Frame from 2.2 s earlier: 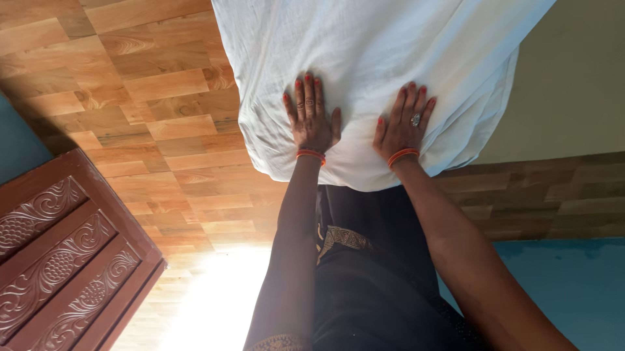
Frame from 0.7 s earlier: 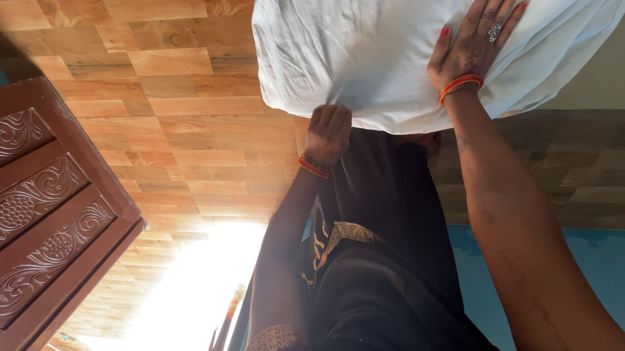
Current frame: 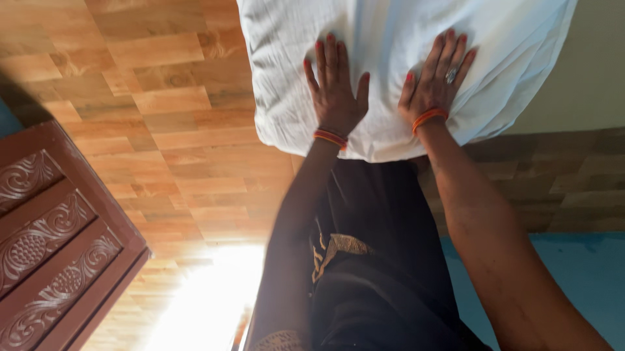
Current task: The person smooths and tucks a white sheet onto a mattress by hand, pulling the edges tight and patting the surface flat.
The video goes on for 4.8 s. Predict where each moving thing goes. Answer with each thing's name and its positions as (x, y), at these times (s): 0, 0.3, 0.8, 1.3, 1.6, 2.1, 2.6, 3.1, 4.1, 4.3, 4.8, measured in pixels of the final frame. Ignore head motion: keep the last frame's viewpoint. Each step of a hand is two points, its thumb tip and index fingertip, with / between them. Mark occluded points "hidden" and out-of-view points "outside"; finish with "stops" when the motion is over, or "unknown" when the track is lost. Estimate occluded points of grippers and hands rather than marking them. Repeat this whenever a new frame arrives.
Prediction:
white bed sheet: (393, 68) (392, 54) (386, 67) (378, 72) (369, 70) (368, 73) (426, 73) (426, 75) (407, 91) (403, 97) (407, 93)
left hand: (366, 75)/(342, 43) (372, 66)/(339, 34) (362, 65)/(331, 31) (357, 65)/(326, 31) (356, 66)/(325, 33) (356, 64)/(324, 32) (352, 64)/(321, 31) (349, 66)/(316, 34) (344, 66)/(312, 43) (344, 65)/(317, 46) (338, 143)/(342, 127)
right hand: (409, 77)/(445, 41) (411, 68)/(446, 30) (420, 69)/(431, 41) (504, 60)/(557, 41) (516, 6)/outside (504, 35)/(496, 58) (585, 120)/(603, 124) (494, 79)/(534, 53) (451, 116)/(460, 116) (447, 115)/(454, 105) (444, 135)/(445, 124)

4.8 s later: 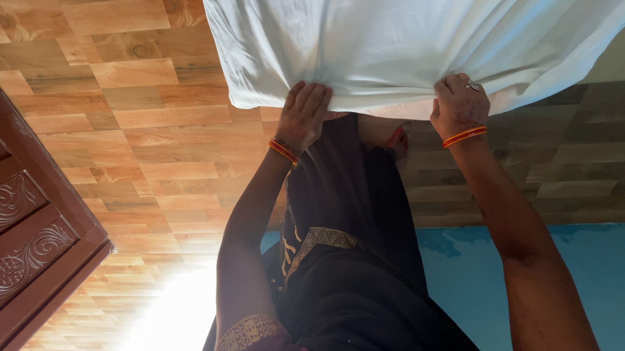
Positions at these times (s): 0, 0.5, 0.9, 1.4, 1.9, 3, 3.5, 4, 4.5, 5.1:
white bed sheet: (400, 51) (388, 55) (381, 49) (375, 60) (357, 66) (367, 0) outside outside outside outside
left hand: (322, 107)/(328, 87) (287, 106)/(289, 92) (315, 119)/(314, 117) (281, 105)/(283, 105) (225, 140)/(223, 136) outside outside outside outside outside
right hand: (438, 101)/(439, 89) (394, 114)/(396, 91) (386, 40)/outside (390, 46)/outside (378, 55)/(406, 19) (340, 36)/outside (340, 30)/outside outside outside outside

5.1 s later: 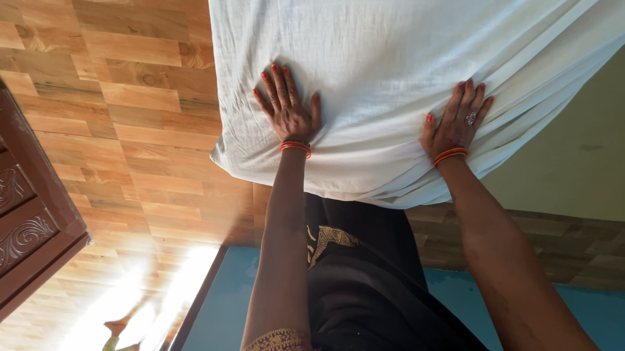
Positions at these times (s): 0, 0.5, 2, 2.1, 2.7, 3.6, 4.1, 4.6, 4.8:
white bed sheet: (386, 90) (386, 116) (352, 135) (356, 138) (369, 134) (363, 131) (363, 132) (366, 124) (366, 123)
left hand: (314, 93)/(281, 67) (314, 116)/(287, 87) (351, 116)/(313, 100) (351, 116)/(313, 100) (347, 115)/(308, 98) (347, 113)/(306, 95) (344, 111)/(305, 94) stops
right hand: (429, 118)/(463, 83) (430, 109)/(462, 79) (456, 149)/(464, 164) (472, 160)/(485, 174) (470, 196)/(492, 185) (422, 206)/(425, 201) (414, 184)/(410, 174) (432, 170)/(427, 160) (430, 174)/(430, 168)

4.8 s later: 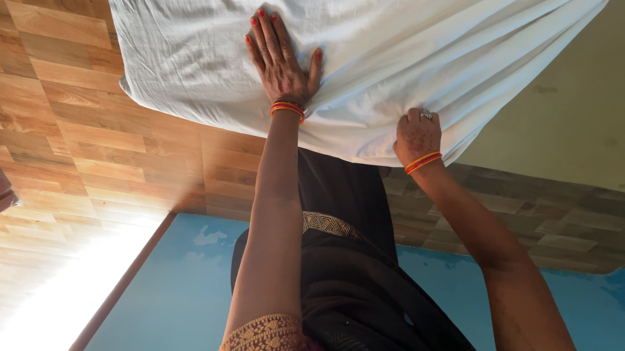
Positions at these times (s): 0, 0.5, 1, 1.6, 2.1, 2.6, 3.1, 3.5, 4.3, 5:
white bed sheet: (342, 68) (340, 67) (338, 61) (330, 72) (325, 80) (314, 60) (312, 27) (320, 8) outside outside
left hand: (316, 48)/(271, 15) (315, 48)/(268, 14) (318, 47)/(271, 14) (347, 155)/(350, 143) (344, 154)/(344, 147) (347, 138)/(349, 135) (368, 3)/outside (367, 1)/outside (369, 4)/outside (363, 10)/outside
right hand: (405, 134)/(406, 127) (410, 97)/(434, 64) (401, 83)/(438, 51) (401, 84)/(436, 52) (400, 80)/(436, 46) (401, 77)/(430, 40) (399, 77)/(427, 42) (399, 74)/(426, 41) (450, 43)/(485, 1) (443, 48)/(480, 3)

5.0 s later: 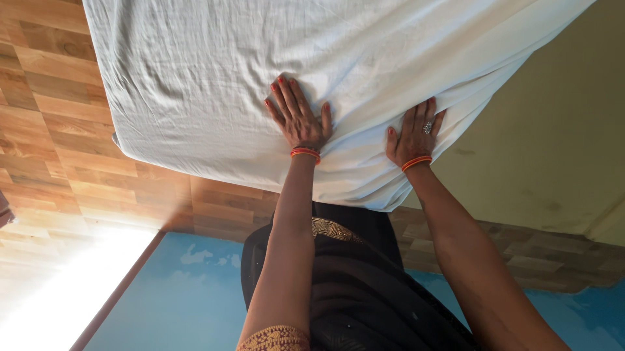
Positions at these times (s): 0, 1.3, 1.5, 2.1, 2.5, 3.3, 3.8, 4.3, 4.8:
white bed sheet: (308, 90) (312, 132) (309, 138) (304, 147) (300, 145) (296, 139) (289, 127) (294, 128) (352, 131)
left hand: (325, 103)/(289, 80) (328, 119)/(306, 103) (362, 172)/(362, 171) (369, 184)/(371, 175) (375, 192)/(375, 184) (340, 124)/(322, 105) (317, 103)/(295, 82) stops
right hand: (391, 130)/(416, 101) (388, 126)/(412, 99) (390, 122)/(413, 95) (390, 123)/(413, 95) (392, 131)/(397, 110) (386, 169)/(394, 163) (446, 116)/(452, 103) (456, 86)/(439, 74) (504, 201)/(499, 215)

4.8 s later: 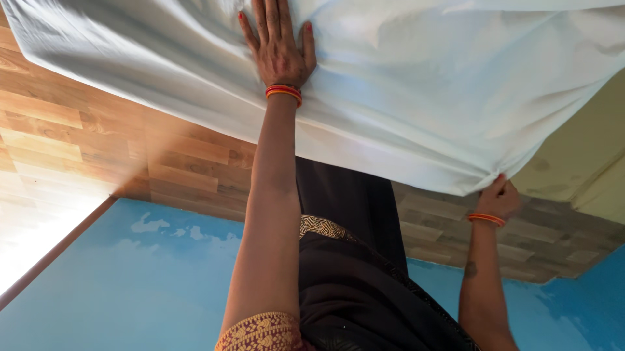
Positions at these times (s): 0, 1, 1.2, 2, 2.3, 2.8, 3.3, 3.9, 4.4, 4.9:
white bed sheet: (347, 76) (344, 64) (345, 68) (345, 54) (342, 41) (335, 20) outside outside outside outside
left hand: (304, 23)/outside (299, 18)/outside (301, 9)/outside (325, 145)/(329, 138) (327, 142)/(328, 136) (374, 68)/(372, 20) outside outside outside outside
right hand: (502, 174)/(494, 190) (395, 136)/(395, 129) (396, 125)/(396, 119) (395, 149)/(394, 146) (390, 134)/(394, 127) (416, 51)/(453, 10) (412, 51)/(448, 9) (416, 55)/(445, 16) (485, 22)/outside (474, 20)/outside

